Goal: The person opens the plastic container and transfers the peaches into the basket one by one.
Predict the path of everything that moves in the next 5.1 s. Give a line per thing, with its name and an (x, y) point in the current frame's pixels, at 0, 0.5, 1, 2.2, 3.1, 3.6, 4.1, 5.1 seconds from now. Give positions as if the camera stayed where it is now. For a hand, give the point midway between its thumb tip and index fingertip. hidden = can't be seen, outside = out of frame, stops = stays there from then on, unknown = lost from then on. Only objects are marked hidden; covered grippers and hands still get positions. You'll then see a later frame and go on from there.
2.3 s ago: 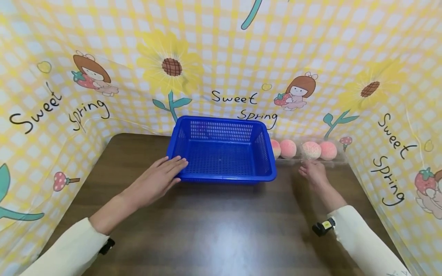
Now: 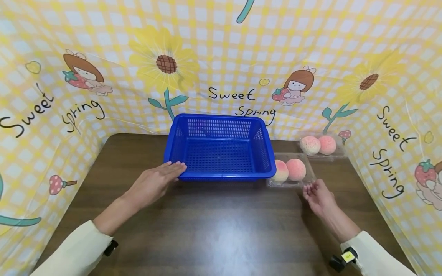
clear plastic clamshell container: (289, 172) (292, 178) (292, 179) (297, 198) (242, 214) (226, 208) stops
pink peach: (296, 169) (298, 177) (298, 177) (305, 194) (253, 214) (237, 205) (236, 205) (237, 200)
yellow peach with pink blush: (280, 171) (281, 178) (280, 179) (284, 199) (228, 214) (213, 209) stops
left hand: (174, 173) (187, 174) (255, 194) (265, 206) (204, 217) (190, 213) (189, 214) (242, 217)
right hand: (303, 183) (310, 191) (303, 172) (309, 188) (262, 211) (245, 203) (244, 203) (248, 218)

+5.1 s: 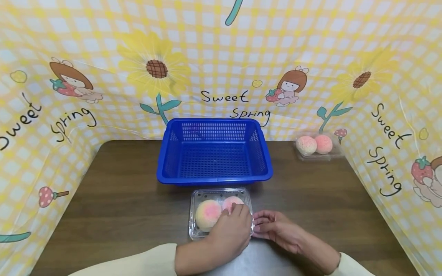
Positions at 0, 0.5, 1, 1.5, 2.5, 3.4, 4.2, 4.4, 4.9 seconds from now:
clear plastic clamshell container: (221, 212) (221, 211) (222, 211) (222, 211) (222, 209) (228, 217) (230, 226) (231, 227) (227, 222)
pink peach: (233, 205) (233, 205) (233, 205) (233, 204) (232, 201) (235, 204) (229, 211) (228, 211) (221, 208)
yellow peach with pink blush: (209, 215) (208, 214) (208, 214) (208, 212) (207, 209) hidden (226, 236) (228, 236) (230, 232)
left hand: (239, 221) (232, 222) (235, 220) (236, 222) (235, 219) (222, 222) (218, 242) (222, 242) (225, 237)
right hand: (245, 222) (245, 223) (246, 221) (245, 221) (243, 220) (250, 211) (249, 208) (247, 211) (242, 221)

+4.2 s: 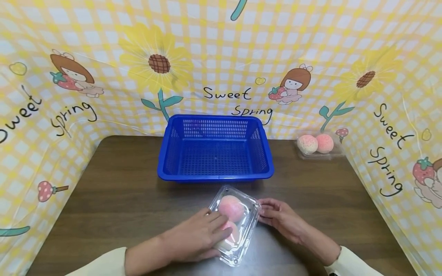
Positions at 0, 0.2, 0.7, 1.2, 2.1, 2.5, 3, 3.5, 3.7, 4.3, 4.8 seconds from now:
clear plastic clamshell container: (231, 224) (232, 225) (228, 219) (226, 218) (225, 217) (224, 217) (224, 216) (225, 216) (226, 217) (225, 217) (209, 219)
pink peach: (231, 209) (229, 209) (223, 206) (221, 204) stops
yellow peach with pink blush: (229, 234) (231, 234) (233, 230) (232, 226) stops
left hand: (219, 239) (223, 239) (226, 234) (227, 234) (222, 235) (224, 233) (226, 235) (225, 234) (225, 234) (214, 253) (164, 256)
right hand: (250, 206) (248, 209) (242, 218) (243, 226) (242, 233) (242, 234) (241, 234) (240, 234) (243, 236) (245, 234) (247, 233)

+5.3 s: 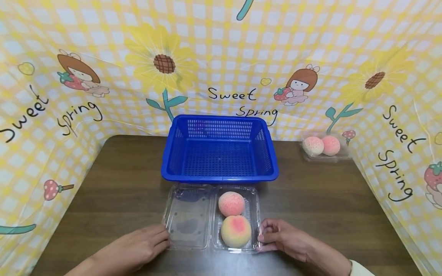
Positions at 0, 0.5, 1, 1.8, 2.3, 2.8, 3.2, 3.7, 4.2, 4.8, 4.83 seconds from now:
pink peach: (231, 204) (231, 204) (231, 204) (229, 202) (230, 198) (237, 157) (235, 138) (230, 126) (207, 124) (190, 134) (190, 135)
left hand: (162, 244) (172, 237) (177, 175) stops
right hand: (252, 235) (254, 226) (228, 199) (221, 201) (224, 199) (231, 160) (229, 139) (222, 125) (199, 122) (182, 133) (182, 134)

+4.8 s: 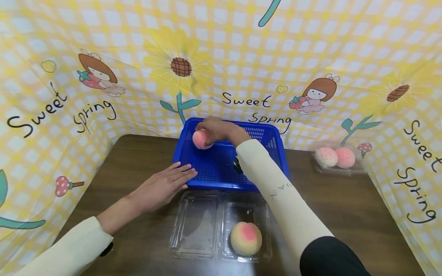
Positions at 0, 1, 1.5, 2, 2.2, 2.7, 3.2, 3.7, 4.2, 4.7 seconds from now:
yellow peach with pink blush: (247, 238) (247, 238) (247, 238) (247, 238) (247, 238) (247, 238) (244, 236) (243, 232) (242, 215) (242, 194)
right hand: (193, 137) (192, 139) (204, 144) (234, 203) (239, 218) (240, 234) (236, 234) (235, 231) (235, 215) (236, 193)

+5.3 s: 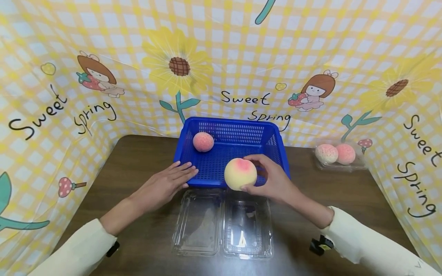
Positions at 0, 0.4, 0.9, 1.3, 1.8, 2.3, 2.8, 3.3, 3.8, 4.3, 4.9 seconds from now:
yellow peach with pink blush: (240, 174) (239, 160) (233, 145) (229, 131) (226, 132) (224, 137) (224, 142) stops
right hand: (235, 173) (234, 161) (226, 145) (223, 132) (219, 132) (217, 138) (216, 143) (215, 142) (224, 133) (252, 166) (271, 182)

